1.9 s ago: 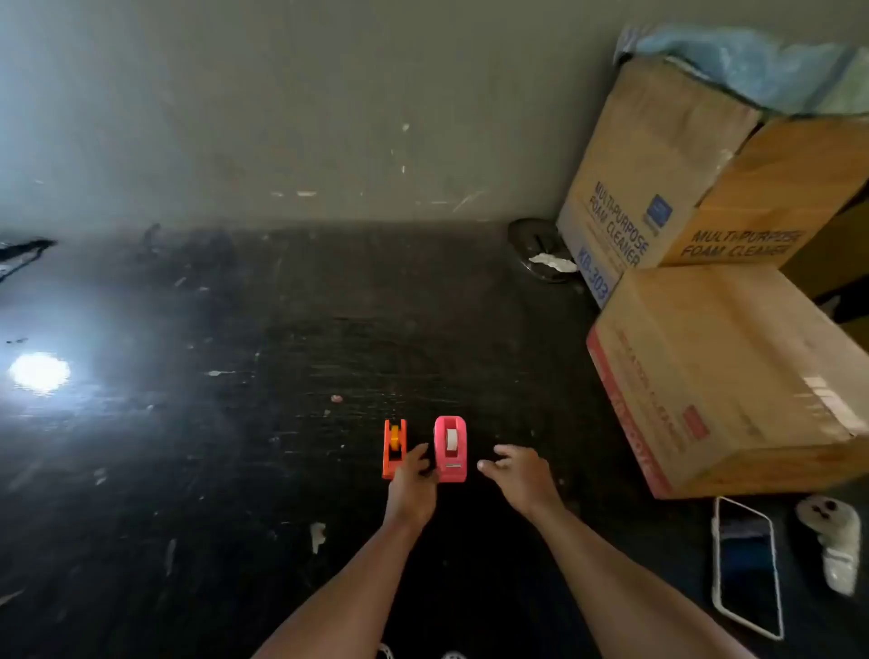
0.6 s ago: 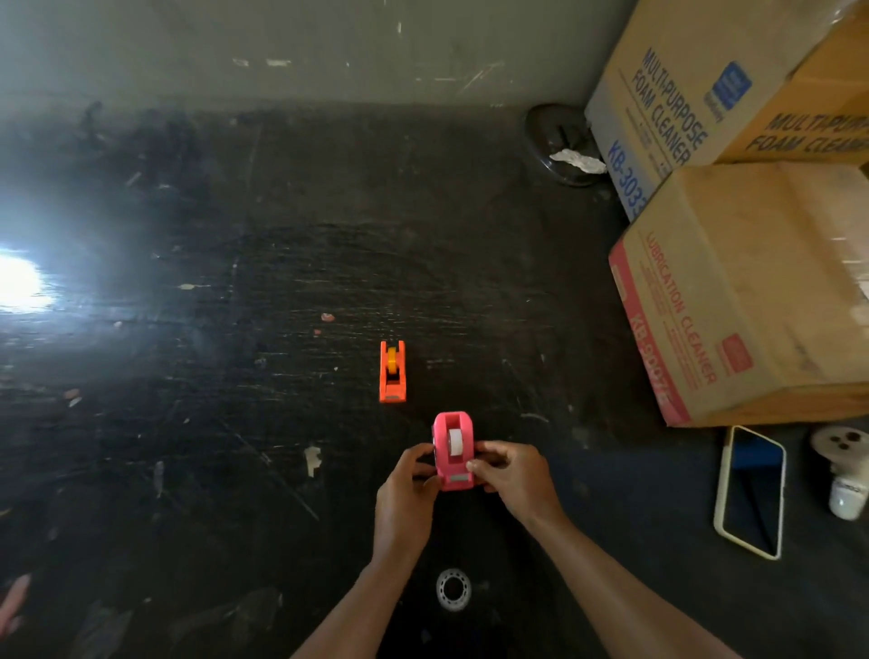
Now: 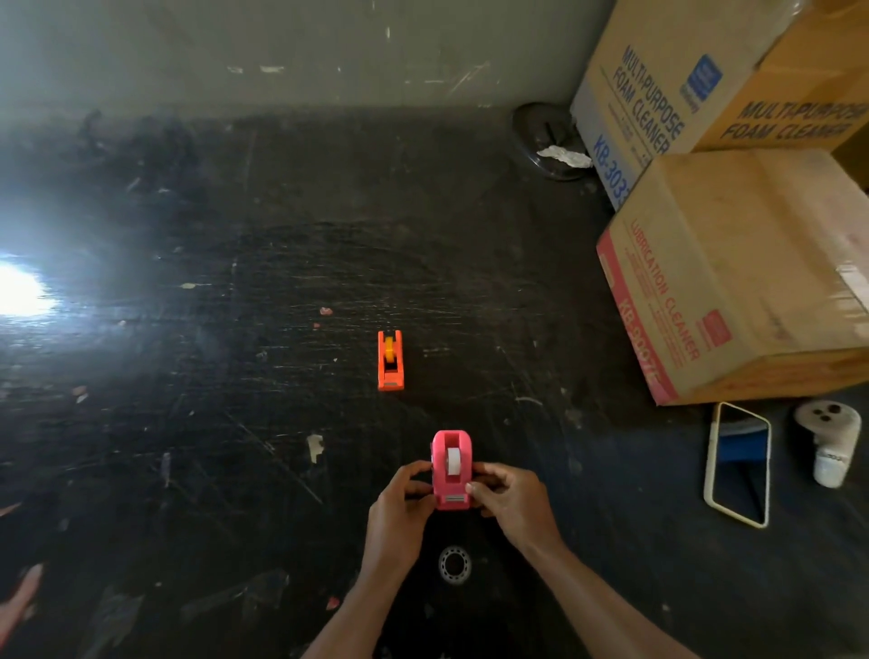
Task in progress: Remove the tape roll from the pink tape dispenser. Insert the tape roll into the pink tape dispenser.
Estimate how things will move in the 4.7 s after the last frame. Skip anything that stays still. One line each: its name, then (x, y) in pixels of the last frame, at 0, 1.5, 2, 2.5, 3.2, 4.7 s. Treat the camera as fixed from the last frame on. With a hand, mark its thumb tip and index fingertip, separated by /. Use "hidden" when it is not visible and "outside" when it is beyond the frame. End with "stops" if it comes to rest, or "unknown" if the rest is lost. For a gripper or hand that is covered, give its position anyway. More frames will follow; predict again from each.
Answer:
white tape roll: (454, 461) (457, 470) (464, 497) (500, 520) (518, 526) (518, 526)
small clear plastic spindle: hidden (445, 470) (451, 497) (445, 514) (439, 549) (450, 557)
left hand: (432, 497)/(429, 461) (438, 481)/(447, 460) (444, 498)/(455, 493) (429, 518)/(435, 513) (423, 552)/(428, 547) (441, 555)/(446, 551)
right hand: (470, 486)/(470, 462) (459, 478)/(454, 437) (466, 509)/(461, 464) (498, 534)/(493, 516) (522, 558)/(537, 510) (463, 578)/(464, 528)

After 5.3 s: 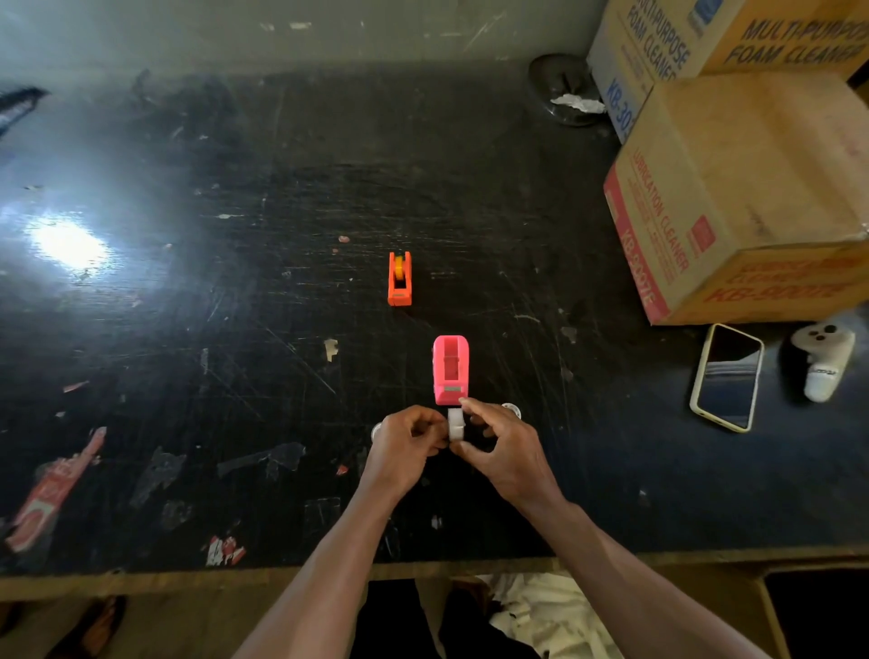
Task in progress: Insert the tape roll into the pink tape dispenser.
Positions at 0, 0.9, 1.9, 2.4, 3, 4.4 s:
white tape roll: (456, 424) (452, 356) stops
left hand: (441, 423)/(449, 419) (438, 361)/(444, 356) (440, 359)/(437, 353) (439, 364)/(442, 344) (448, 365)/(447, 340) (450, 368)/(448, 339)
right hand: (457, 444)/(464, 394) (455, 371)/(458, 353) (458, 366)/(459, 354) (454, 356)/(457, 341) (460, 349)/(454, 345) (459, 362)/(454, 352)

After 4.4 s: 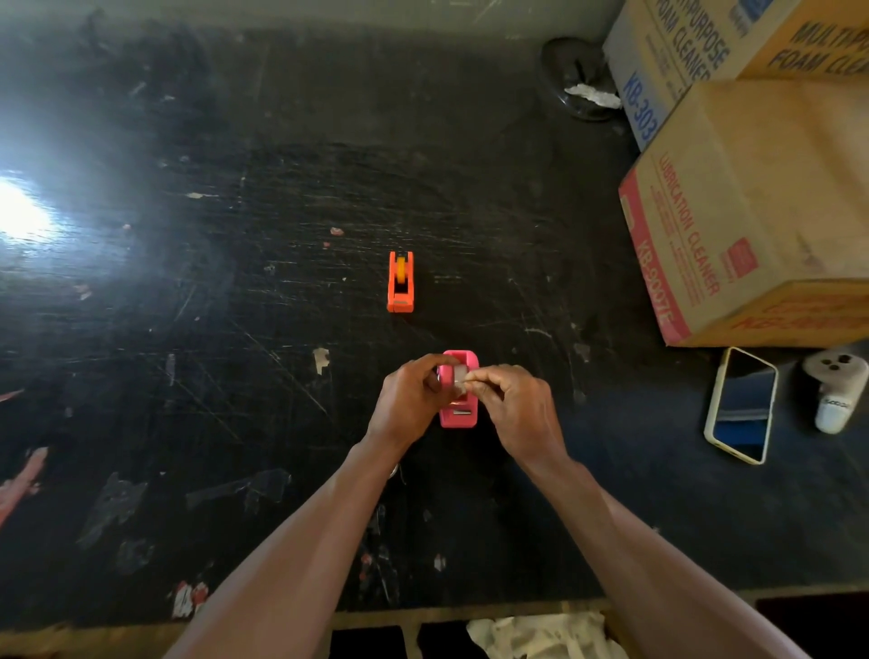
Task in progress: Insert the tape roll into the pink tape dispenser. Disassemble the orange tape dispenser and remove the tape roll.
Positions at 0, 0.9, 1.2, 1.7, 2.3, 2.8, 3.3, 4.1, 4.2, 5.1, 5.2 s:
pink tape dispenser: (459, 391) (459, 389) (460, 389) (459, 388) (466, 325) (467, 265) stops
orange tape dispenser body: (405, 283) (405, 283) (405, 283) (405, 283) (405, 283) (405, 283) (405, 283) (404, 286) (404, 293) (410, 405) (414, 406)
orange tape dispenser side cover: (391, 283) (391, 283) (391, 283) (391, 283) (391, 283) (391, 283) (391, 283) (393, 286) (392, 293) (394, 403) (390, 404)
white tape roll: (460, 378) (461, 380) (460, 379) (460, 380) (470, 324) (470, 262) stops
yellow tape roll: (401, 269) (401, 269) (401, 269) (401, 269) (401, 269) (401, 269) (401, 269) (400, 272) (399, 279) (402, 389) (407, 390)
left hand: (459, 391)/(457, 358) (452, 394)/(454, 359) (451, 394)/(455, 359) (411, 372)/(405, 342) (392, 349)/(356, 312) (395, 348)/(357, 310) (382, 339)/(350, 305) (385, 273)/(385, 260) (386, 281)/(386, 266) (388, 398)/(385, 369) (382, 399)/(379, 372)
right hand: (472, 386)/(465, 375) (467, 433)/(463, 418) (471, 439)/(465, 417) (441, 421)/(493, 383) (444, 339)/(484, 326) (446, 278)/(487, 266) (438, 329)/(494, 312) (413, 278)/(418, 277) (413, 285)/(417, 284) (417, 404)/(412, 387) (421, 406)/(414, 391)

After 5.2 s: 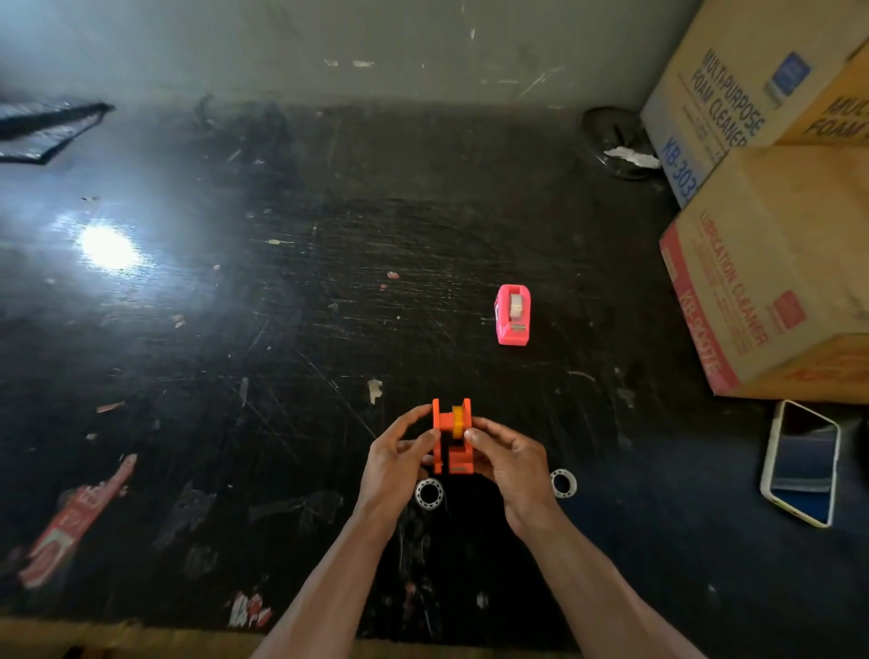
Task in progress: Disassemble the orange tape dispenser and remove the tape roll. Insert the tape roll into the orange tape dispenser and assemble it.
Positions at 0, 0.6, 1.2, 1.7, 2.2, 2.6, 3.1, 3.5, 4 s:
orange tape dispenser body: (463, 438) (469, 438) (470, 434) (472, 440) (496, 441) (496, 445) (500, 464) (501, 484) (506, 481)
orange tape dispenser side cover: (439, 435) (394, 419) (401, 411) (393, 418) stops
white tape roll: (429, 493) (429, 493) (429, 493) (429, 493) (429, 493) (429, 493) (430, 494) (466, 469) (494, 458)
yellow tape roll: (458, 421) (464, 422) (464, 419) (464, 420) (443, 440) stops
left hand: (434, 429)/(431, 404) (400, 425)/(391, 399) (430, 424)/(411, 392) (463, 426)/(459, 400) (456, 447)/(443, 414) (447, 443)/(427, 411) (444, 504)/(431, 463) (469, 479)/(460, 449) (493, 473)/(489, 443)
right hand: (470, 438)/(463, 423) (475, 434)/(473, 416) (477, 431)/(474, 413) (481, 439)/(474, 422) (499, 437)/(501, 420) (501, 443)/(502, 426) (504, 462)/(506, 443) (508, 483)/(504, 462) (515, 479)/(506, 461)

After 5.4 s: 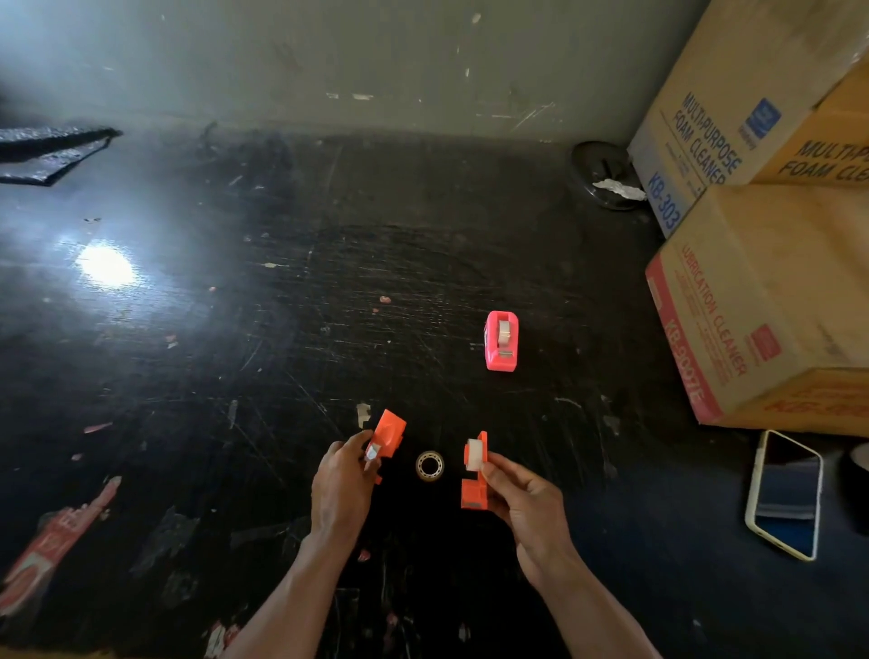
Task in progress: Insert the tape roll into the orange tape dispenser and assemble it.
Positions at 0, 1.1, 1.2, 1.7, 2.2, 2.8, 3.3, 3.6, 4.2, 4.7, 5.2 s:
orange tape dispenser body: (478, 473) (496, 484) (497, 486) (495, 490) (489, 492) (473, 509) (473, 508) (472, 503) stops
orange tape dispenser side cover: (384, 439) (472, 478) (473, 480) (477, 487) (472, 490) (459, 507) (459, 505) (458, 503) stops
white tape roll: (474, 455) (494, 467) (495, 468) (495, 472) (485, 474) (471, 492) stops
left hand: (372, 458)/(362, 426) (467, 497)/(466, 459) (468, 498)/(467, 459) (474, 501)/(472, 459) (471, 505)/(468, 462) (451, 519)/(453, 476) (466, 546)/(457, 468) (470, 546)/(461, 465) (471, 542)/(470, 467) (471, 538)/(468, 471) (468, 543)/(469, 475)
right hand: (484, 470)/(484, 453) (506, 484)/(499, 468) (507, 485)/(500, 469) (508, 489)/(498, 473) (501, 492)/(491, 475) (481, 508)/(480, 489) (489, 511)/(482, 482) (476, 518)/(473, 480) (477, 503)/(467, 495) (479, 526)/(469, 519) (487, 534)/(474, 522)

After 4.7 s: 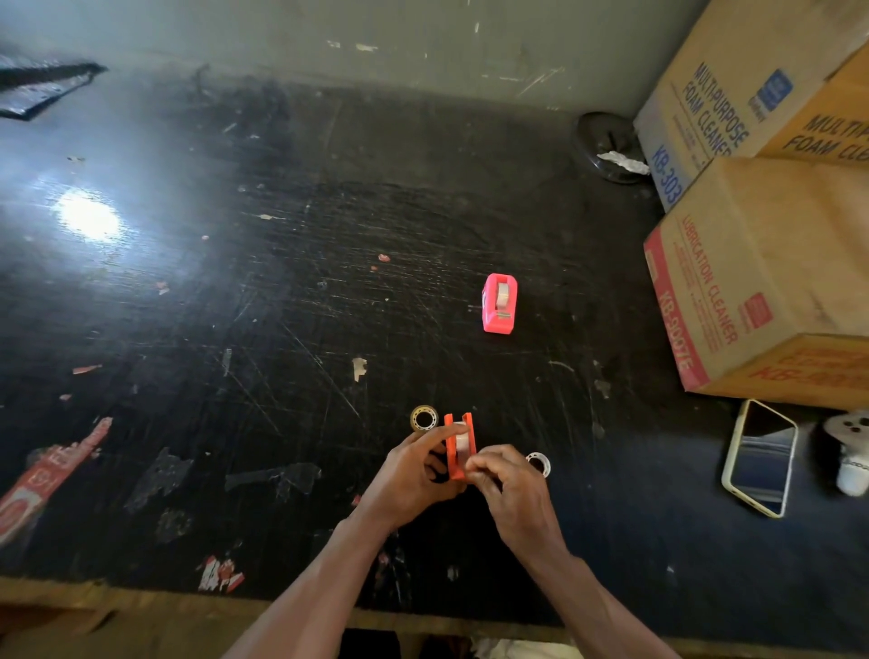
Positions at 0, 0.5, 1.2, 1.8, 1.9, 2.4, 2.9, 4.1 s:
orange tape dispenser body: (463, 447) (464, 449) (466, 447) (468, 450) (467, 450) (467, 451) (465, 449) (445, 288)
orange tape dispenser side cover: (451, 446) (452, 448) (453, 447) (454, 448) (454, 448) (454, 451) (452, 449) (435, 287)
white tape roll: (462, 438) (462, 438) (463, 438) (465, 438) (465, 436) (463, 437) (464, 437) (444, 281)
left hand: (462, 486)/(463, 424) (459, 490)/(464, 427) (458, 491)/(463, 422) (449, 489)/(468, 416) (447, 487)/(467, 417) (436, 480)/(451, 414) (383, 399)/(373, 363) (398, 399)/(378, 362)
right hand: (471, 475)/(462, 468) (479, 482)/(467, 471) (474, 498)/(465, 484) (480, 505)/(469, 482) (481, 510)/(469, 482) (495, 496)/(492, 458) (435, 465)/(482, 438) (429, 299)/(459, 290)

